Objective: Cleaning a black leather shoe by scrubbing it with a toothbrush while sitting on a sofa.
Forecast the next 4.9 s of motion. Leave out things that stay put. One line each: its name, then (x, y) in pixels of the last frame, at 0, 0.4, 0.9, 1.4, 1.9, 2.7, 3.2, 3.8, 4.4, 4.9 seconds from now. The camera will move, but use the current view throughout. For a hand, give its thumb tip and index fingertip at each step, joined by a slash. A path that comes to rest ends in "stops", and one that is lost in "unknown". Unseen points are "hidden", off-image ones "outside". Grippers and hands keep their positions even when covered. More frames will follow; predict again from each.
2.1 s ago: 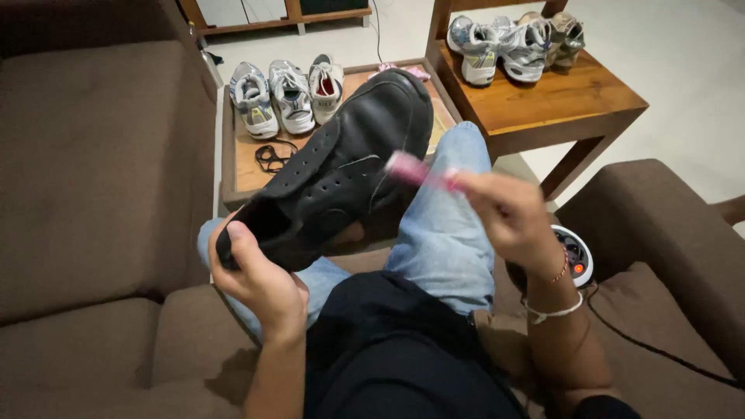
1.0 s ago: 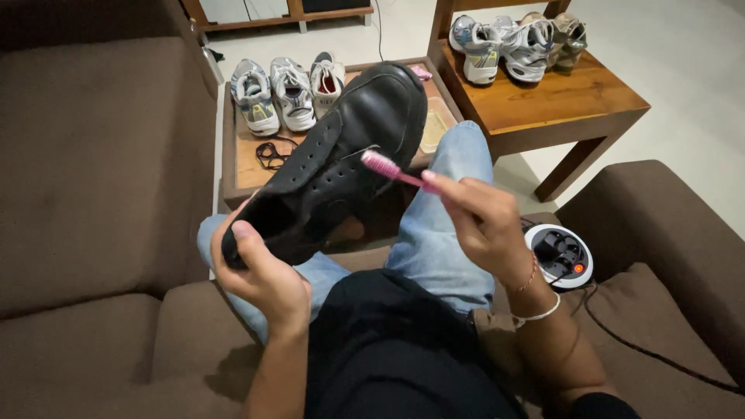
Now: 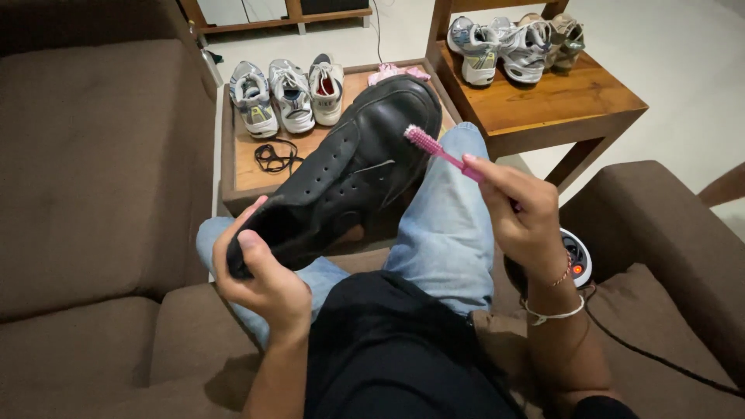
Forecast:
black leather shoe: (342, 177) (339, 175) (332, 171) (341, 177) (358, 195) (359, 200) (368, 208) (362, 196) (340, 183) (331, 178)
pink toothbrush: (452, 161) (449, 167) (411, 174) (382, 225) (435, 169) (428, 172) (436, 196) (460, 148) (434, 163) (438, 182)
left hand: (242, 228)/(255, 212) (235, 227)/(251, 214) (233, 230)/(248, 212) (247, 228)/(257, 212) (280, 245)/(283, 226) (322, 269)/(311, 247) (346, 274)/(342, 264) (278, 268)/(278, 248) (242, 248)/(246, 228) (230, 230)/(233, 219)
right hand: (479, 175)/(459, 155) (476, 179)/(455, 161) (441, 190)/(419, 172) (419, 226)/(393, 215) (466, 186)/(452, 171) (464, 194)/(444, 179) (474, 207)/(449, 197) (485, 175)/(477, 150) (461, 187)/(446, 163) (470, 193)/(452, 176)

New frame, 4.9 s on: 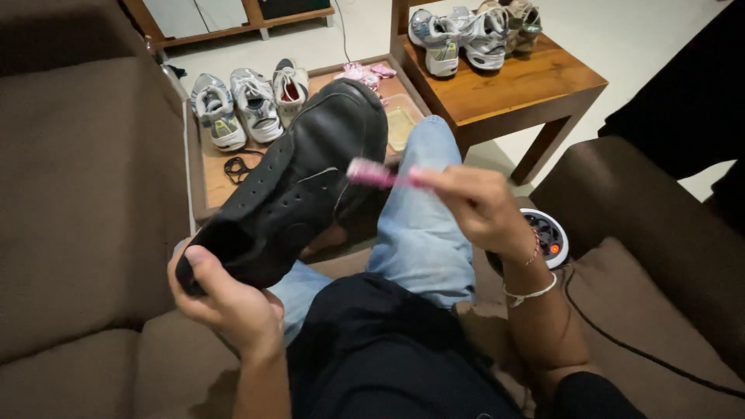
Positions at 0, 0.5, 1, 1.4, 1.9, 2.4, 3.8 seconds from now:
black leather shoe: (293, 186) (293, 182) (299, 185) (295, 180) (296, 174) (295, 168) (311, 195)
pink toothbrush: (400, 179) (378, 197) (357, 199) (370, 198) (364, 192) (328, 235) (400, 170)
left hand: (189, 252)/(194, 240) (186, 248)/(199, 241) (197, 252)/(213, 232) (196, 247)/(213, 233) (202, 243)/(220, 231) (205, 237)/(222, 224) (219, 286)/(225, 258)
right hand: (433, 187)/(413, 173) (408, 198)/(384, 189) (389, 208)/(366, 192) (403, 202)/(374, 191) (392, 201)/(370, 187) (364, 230)/(347, 231) (424, 187)/(410, 178)

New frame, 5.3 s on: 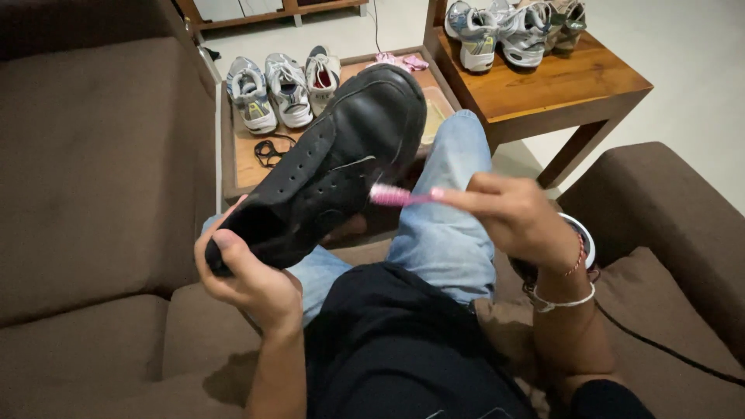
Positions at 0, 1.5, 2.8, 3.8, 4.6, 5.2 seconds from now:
black leather shoe: (326, 171) (352, 183) (343, 158) (347, 153) (355, 156) (359, 154)
pink toothbrush: (421, 198) (442, 162) (392, 207) (391, 204) (431, 162) (418, 176)
left hand: (215, 232)/(235, 216) (259, 256)/(265, 232) (247, 204)/(263, 192) (250, 206)/(274, 196) (257, 209)/(283, 196) (254, 215)/(277, 199)
right hand: (468, 196)/(433, 192) (487, 173)/(460, 162) (438, 195)/(404, 198) (431, 196)/(402, 193) (461, 169)/(441, 160) (449, 180)/(429, 175)

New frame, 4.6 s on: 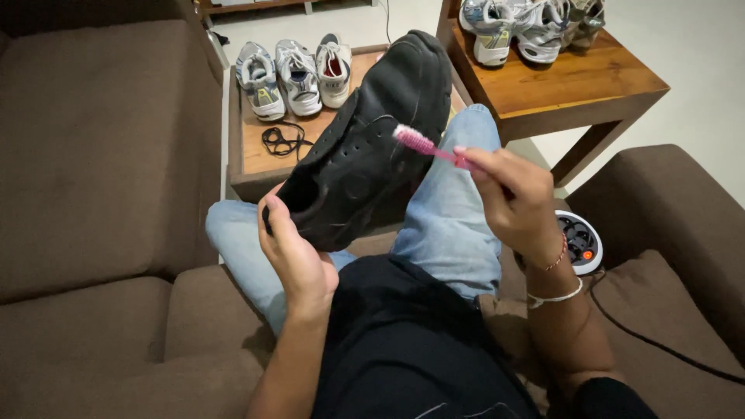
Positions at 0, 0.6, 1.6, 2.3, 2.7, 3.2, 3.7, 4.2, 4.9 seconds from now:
pink toothbrush: (443, 155) (430, 169) (381, 203) (402, 208) (450, 149) (455, 152) (439, 193) (428, 204) (378, 218)
left hand: (265, 196)/(291, 184) (262, 202)/(285, 187) (262, 195)/(285, 181) (267, 186)/(296, 170) (262, 190)/(290, 175) (244, 205)/(272, 196) (244, 206)/(270, 195) (242, 206)/(271, 195) (245, 199)/(278, 187)
right hand: (474, 163)/(454, 153) (462, 174)/(442, 168) (415, 204)/(400, 200) (439, 201)/(428, 199) (475, 165)/(459, 160) (481, 165)/(467, 164) (468, 185)/(457, 191) (462, 199)/(448, 202) (412, 209)/(397, 208)

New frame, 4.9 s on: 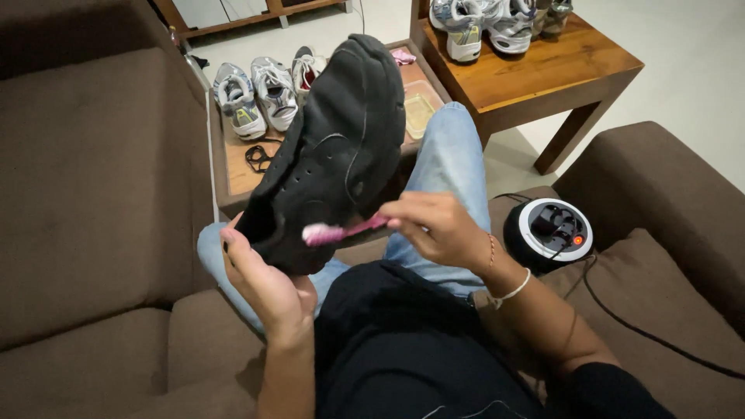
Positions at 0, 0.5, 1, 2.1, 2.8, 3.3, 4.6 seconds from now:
black leather shoe: (326, 158) (331, 163) (326, 155) (342, 161) (345, 165) (344, 172) (330, 157)
pink toothbrush: (355, 228) (349, 243) (350, 238) (425, 172) (416, 189) (444, 151) (349, 227)
right hand: (386, 216)/(373, 217) (384, 231)/(370, 231) (384, 226)/(370, 225) (450, 174)/(432, 180) (445, 189)/(435, 192) (472, 160)/(454, 158) (387, 220)/(374, 223)

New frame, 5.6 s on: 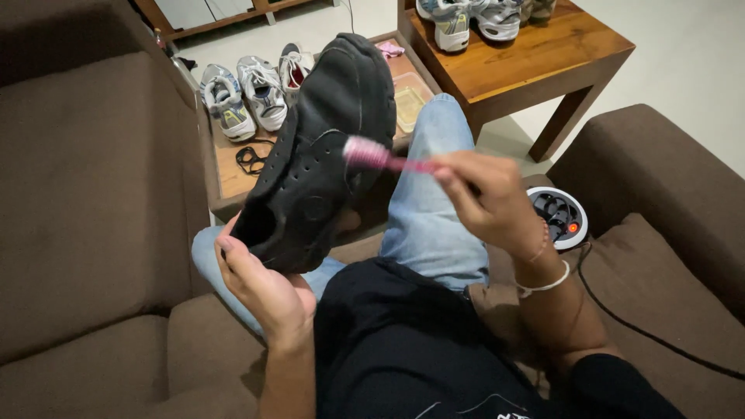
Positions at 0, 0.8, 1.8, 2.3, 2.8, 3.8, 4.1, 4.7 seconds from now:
pink toothbrush: (400, 163) (380, 174) (346, 217) (342, 242) (351, 227) (399, 173) (384, 208) (366, 221)
left hand: (213, 235)/(242, 211) (213, 235)/(242, 211) (218, 236)/(241, 214) (225, 224)/(254, 201) (223, 221)/(248, 196) (217, 235)/(248, 213) (220, 236)/(249, 217) (221, 239)/(248, 218)
right hand: (437, 174)/(423, 170) (415, 178)/(399, 178) (387, 217)/(374, 212) (380, 229)/(367, 226) (387, 216)/(373, 214) (432, 178)/(420, 178) (418, 198)/(406, 201) (402, 211)/(392, 213)

